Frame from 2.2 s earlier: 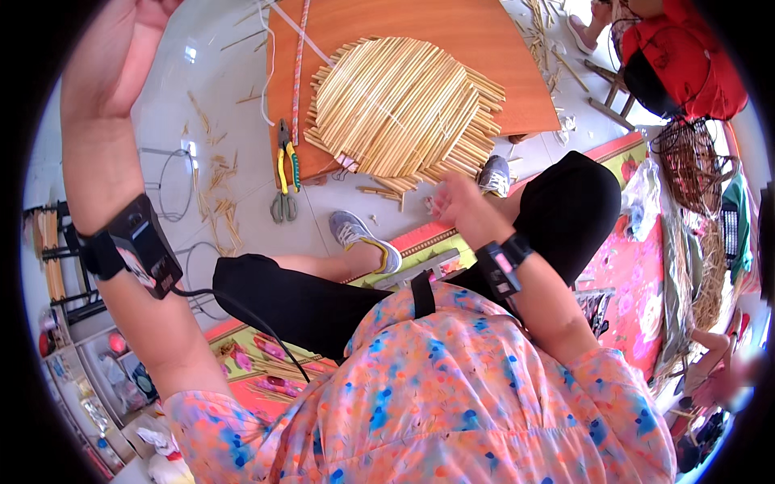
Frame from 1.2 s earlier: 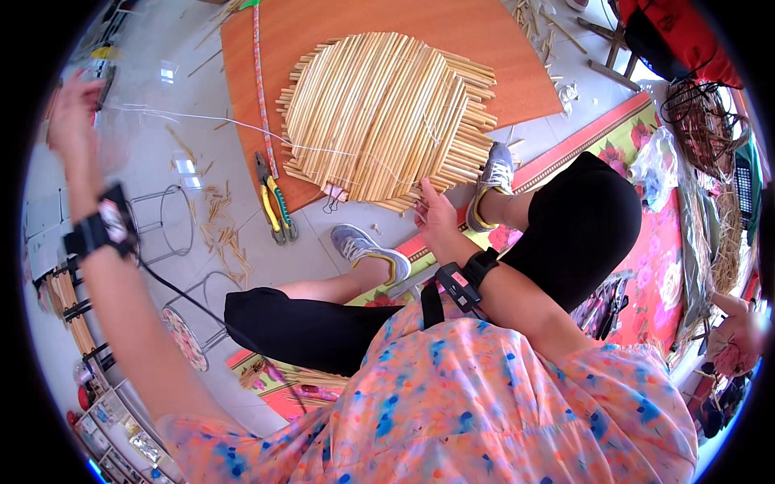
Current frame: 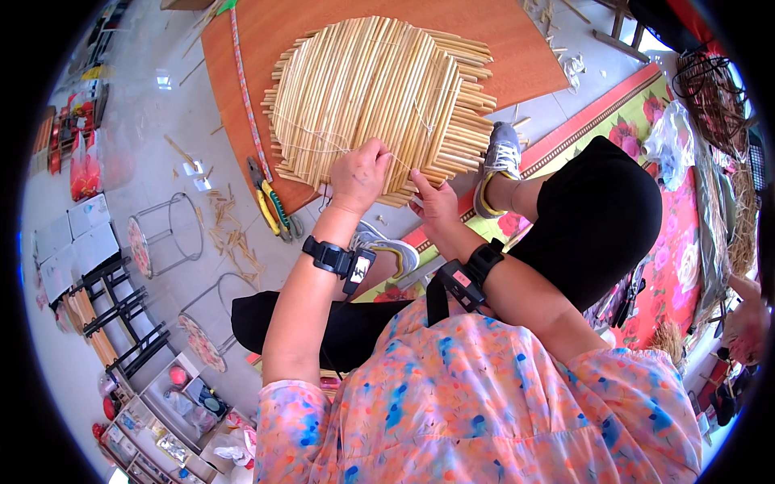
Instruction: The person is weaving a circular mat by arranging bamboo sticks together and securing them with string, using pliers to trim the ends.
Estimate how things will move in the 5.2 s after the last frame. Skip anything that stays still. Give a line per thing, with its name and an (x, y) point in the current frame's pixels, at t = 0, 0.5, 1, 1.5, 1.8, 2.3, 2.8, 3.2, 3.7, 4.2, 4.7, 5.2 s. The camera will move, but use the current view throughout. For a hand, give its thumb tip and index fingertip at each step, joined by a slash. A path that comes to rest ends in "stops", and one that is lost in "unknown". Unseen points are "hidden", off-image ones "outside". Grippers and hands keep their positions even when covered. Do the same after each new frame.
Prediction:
round bamboo stick mat: (368, 104) (368, 105) (368, 104) (371, 105) (374, 107) (378, 104) (382, 101) (382, 101) (384, 100) stops
left hand: (389, 154)/(381, 155) (390, 152)/(382, 151) (392, 151)/(385, 150) (392, 146)/(384, 148) (396, 137)/(389, 140) (392, 155)/(388, 154) (402, 168)/(394, 168) (391, 168)/(387, 170) (401, 164)/(396, 168) stops
right hand: (415, 169)/(417, 174) (413, 171)/(419, 172) (413, 171)/(416, 171) (412, 161)/(422, 160) (414, 158)/(424, 154) (415, 164)/(424, 162) (413, 168)/(420, 166) stops

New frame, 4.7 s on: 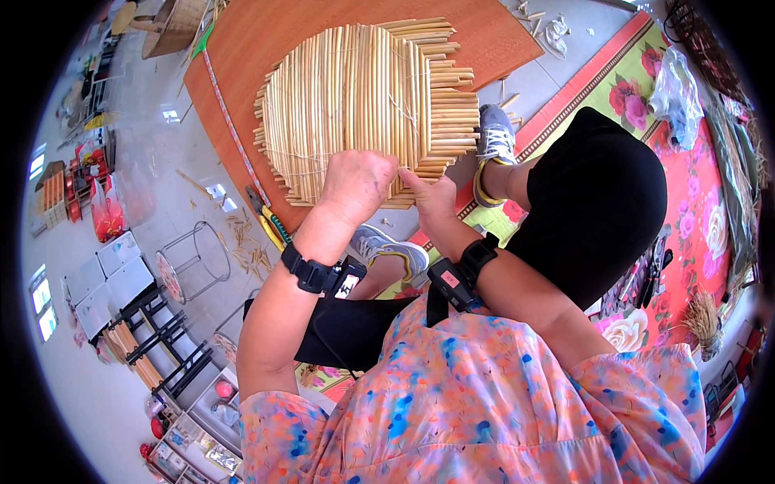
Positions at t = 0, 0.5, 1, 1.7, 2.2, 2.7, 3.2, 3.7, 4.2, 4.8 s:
round bamboo stick mat: (358, 108) (360, 106) (360, 106) (360, 107) (359, 108) (358, 108) (359, 107) (355, 110) (355, 105) (208, 98)
white string with needle: (311, 159) (312, 156) (314, 155) (316, 153) (320, 157) (328, 159) (330, 158) (335, 159) (354, 138) hidden
left hand: (384, 172)/(381, 175) (387, 170)/(383, 174) (394, 168)/(388, 170) (395, 167)/(391, 167) (402, 167)/(394, 168) (410, 164)/(405, 163) (414, 161)/(409, 158) (417, 153)/(412, 145) (373, 192)/(354, 152) (313, 179)/(266, 162)
right hand: (399, 172)/(409, 168) (400, 171)/(410, 169) (399, 170)/(410, 167) (402, 170)/(415, 163) (403, 169)/(419, 161) (405, 167)/(417, 159) (405, 166)/(416, 159) (406, 163)/(422, 156) (402, 138)/(421, 127) (264, 205)/(259, 143)

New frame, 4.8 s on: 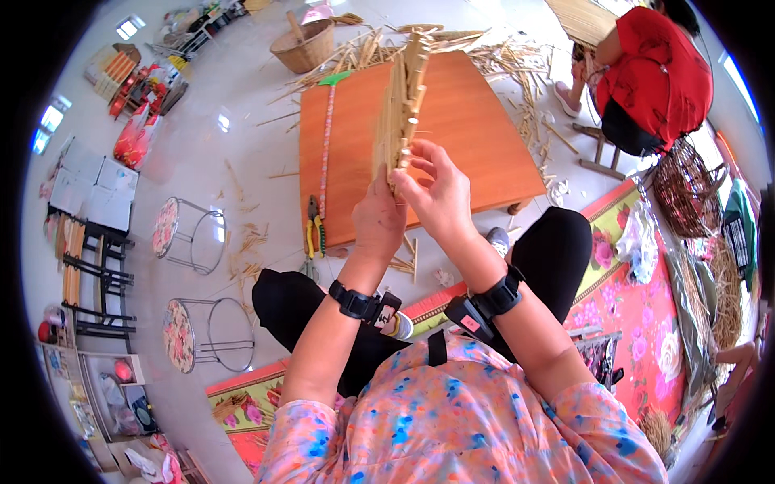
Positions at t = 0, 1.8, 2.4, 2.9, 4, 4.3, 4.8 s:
round bamboo stick mat: (402, 109) (406, 192) (416, 190) stops
yellow and green handled pliers: (315, 224) (315, 224) (315, 224) (315, 224) (341, 244) (375, 260) (381, 251)
left hand: (404, 195)/(384, 167) (411, 237)/(408, 227) (413, 252)/(424, 249) (391, 259)/(394, 261) (354, 282)/(357, 271) (373, 299)/(374, 279) (378, 290)/(374, 266)
right hand: (402, 172)/(417, 146) (446, 244)/(418, 217) (453, 237)/(437, 225) (414, 240)/(404, 217) (414, 262)/(401, 218) stops

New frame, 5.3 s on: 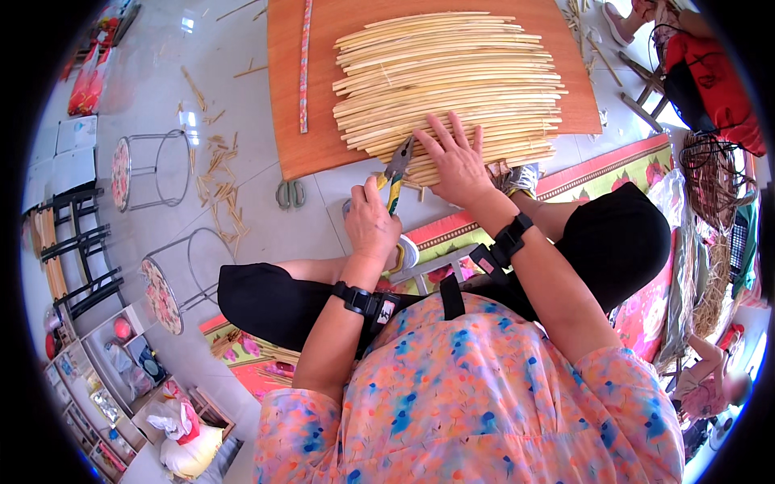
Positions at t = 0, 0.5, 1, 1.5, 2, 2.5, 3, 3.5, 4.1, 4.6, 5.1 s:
yellow and green handled pliers: (394, 173) (392, 178) (393, 178) (379, 169) (297, 153) stops
left hand: (387, 214)/(374, 177) (383, 217)/(381, 177) (386, 219)/(374, 181) (375, 211)/(358, 164) (317, 182)/(277, 152) (366, 158)/(351, 148) (400, 140)/(399, 148) (400, 145)/(404, 147) unknown
right hand: (437, 184)/(416, 132) (438, 186)/(417, 130) (435, 176)/(412, 132) (437, 165)/(414, 128) (441, 163)/(413, 128) (446, 162)/(416, 131) (439, 165)/(412, 133) (433, 165)/(409, 132) (435, 164)/(408, 132) (438, 166)/(411, 131) (429, 200)/(431, 207)

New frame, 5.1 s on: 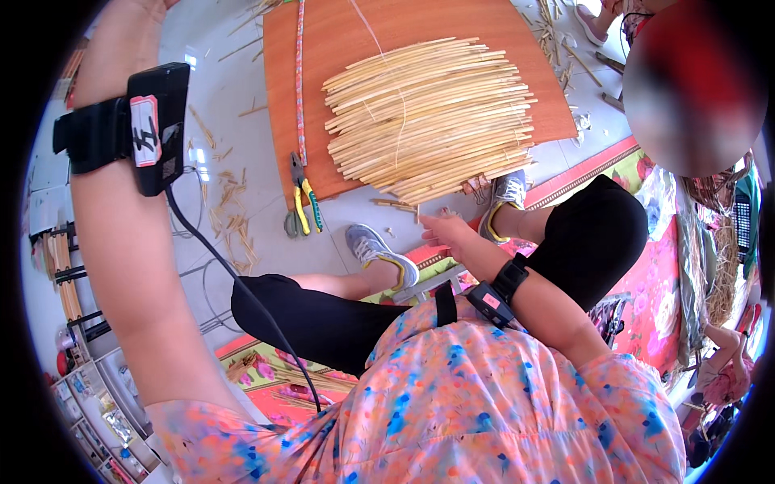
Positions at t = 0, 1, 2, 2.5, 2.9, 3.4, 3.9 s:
round bamboo stick mat: (430, 117) (430, 117) (430, 117) (430, 117) (429, 119) (471, 117) (506, 116)
white string with needle: (385, 67) (437, 115) (416, 158) (312, 77) (358, 75) (413, 112) (497, 173)
left hand: outside (426, 108)/(435, 117) (419, 217)/(428, 204) (231, 13)/(234, 10) (305, 28)/(308, 32) (419, 149)/(413, 148) (460, 202)/(455, 206)
right hand: (420, 220)/(424, 227) (417, 165)/(431, 143) (429, 207)/(418, 198) (448, 194)/(453, 199) (440, 177)/(437, 182) (498, 153)/(499, 151) (550, 77)/(545, 85)

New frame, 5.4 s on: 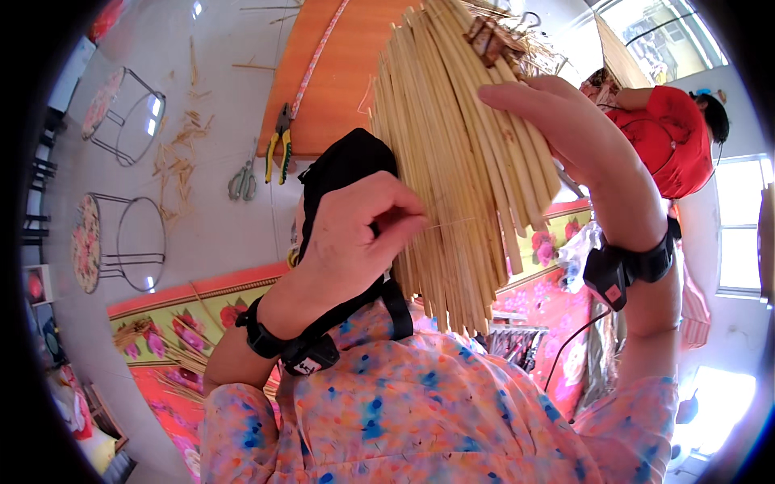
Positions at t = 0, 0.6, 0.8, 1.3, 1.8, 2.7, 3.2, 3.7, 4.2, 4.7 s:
round bamboo stick mat: (458, 163) (456, 160) (452, 157) (467, 129) (440, 131) (434, 126) (470, 110) (498, 135) (449, 125) (447, 127)
white string with needle: (443, 225) (483, 220) (474, 225) (349, 204) hidden hidden hidden (487, 177) (469, 161) (458, 163)
left hand: (413, 226)/(413, 218) (462, 225)/(461, 217) (440, 234)/(438, 227) (333, 196)/(346, 189) (285, 196)/(298, 158) (280, 220)/(284, 191) (308, 205)/(310, 188) (476, 179)/(480, 174) (467, 164)/(467, 166) (445, 167)/(443, 162)
right hand: (487, 92)/(490, 118) (503, 263)/(517, 207) (504, 254)/(511, 229) (404, 330)/(435, 196) (419, 281)/(418, 204) (425, 326)/(413, 217) (444, 347)/(429, 189) (500, 257)/(502, 185) (496, 226)/(485, 200) (501, 218)/(491, 201)

